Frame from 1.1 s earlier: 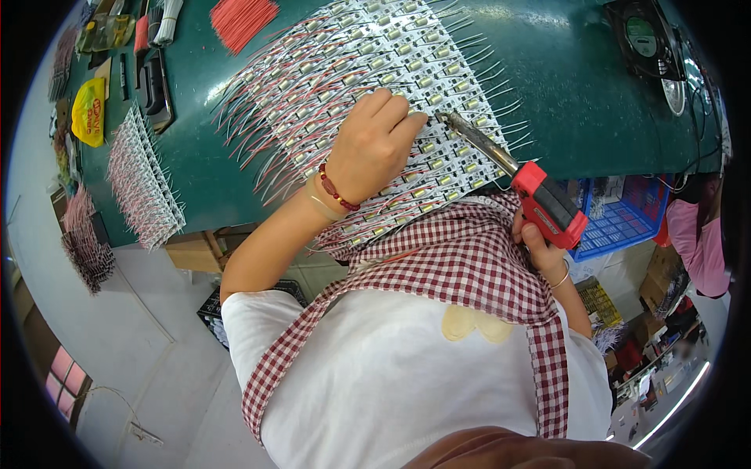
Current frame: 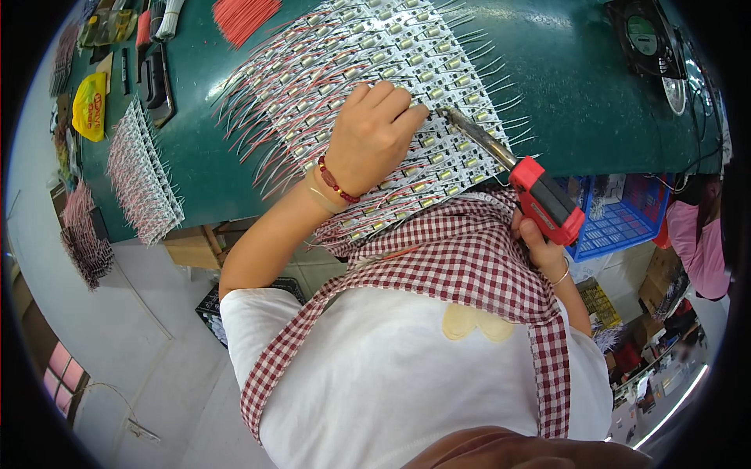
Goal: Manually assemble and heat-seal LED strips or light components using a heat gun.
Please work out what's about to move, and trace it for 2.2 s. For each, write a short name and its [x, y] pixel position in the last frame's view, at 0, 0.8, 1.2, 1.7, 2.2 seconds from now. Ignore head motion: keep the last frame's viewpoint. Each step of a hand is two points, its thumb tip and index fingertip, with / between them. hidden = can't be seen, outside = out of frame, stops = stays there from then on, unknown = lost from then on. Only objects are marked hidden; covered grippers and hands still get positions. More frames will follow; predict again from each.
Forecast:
red and black soldering gun: [532, 186] [539, 187] [543, 189] [539, 197] [533, 202]
left hand: [411, 119]/[424, 113] [412, 116]/[421, 111] [411, 115]/[420, 110] [417, 133]/[431, 127] [419, 136]/[432, 130]
right hand: [516, 224]/[512, 210] [518, 223]/[515, 215] [525, 228]/[523, 193] [523, 233]/[519, 226] [516, 237]/[514, 222]

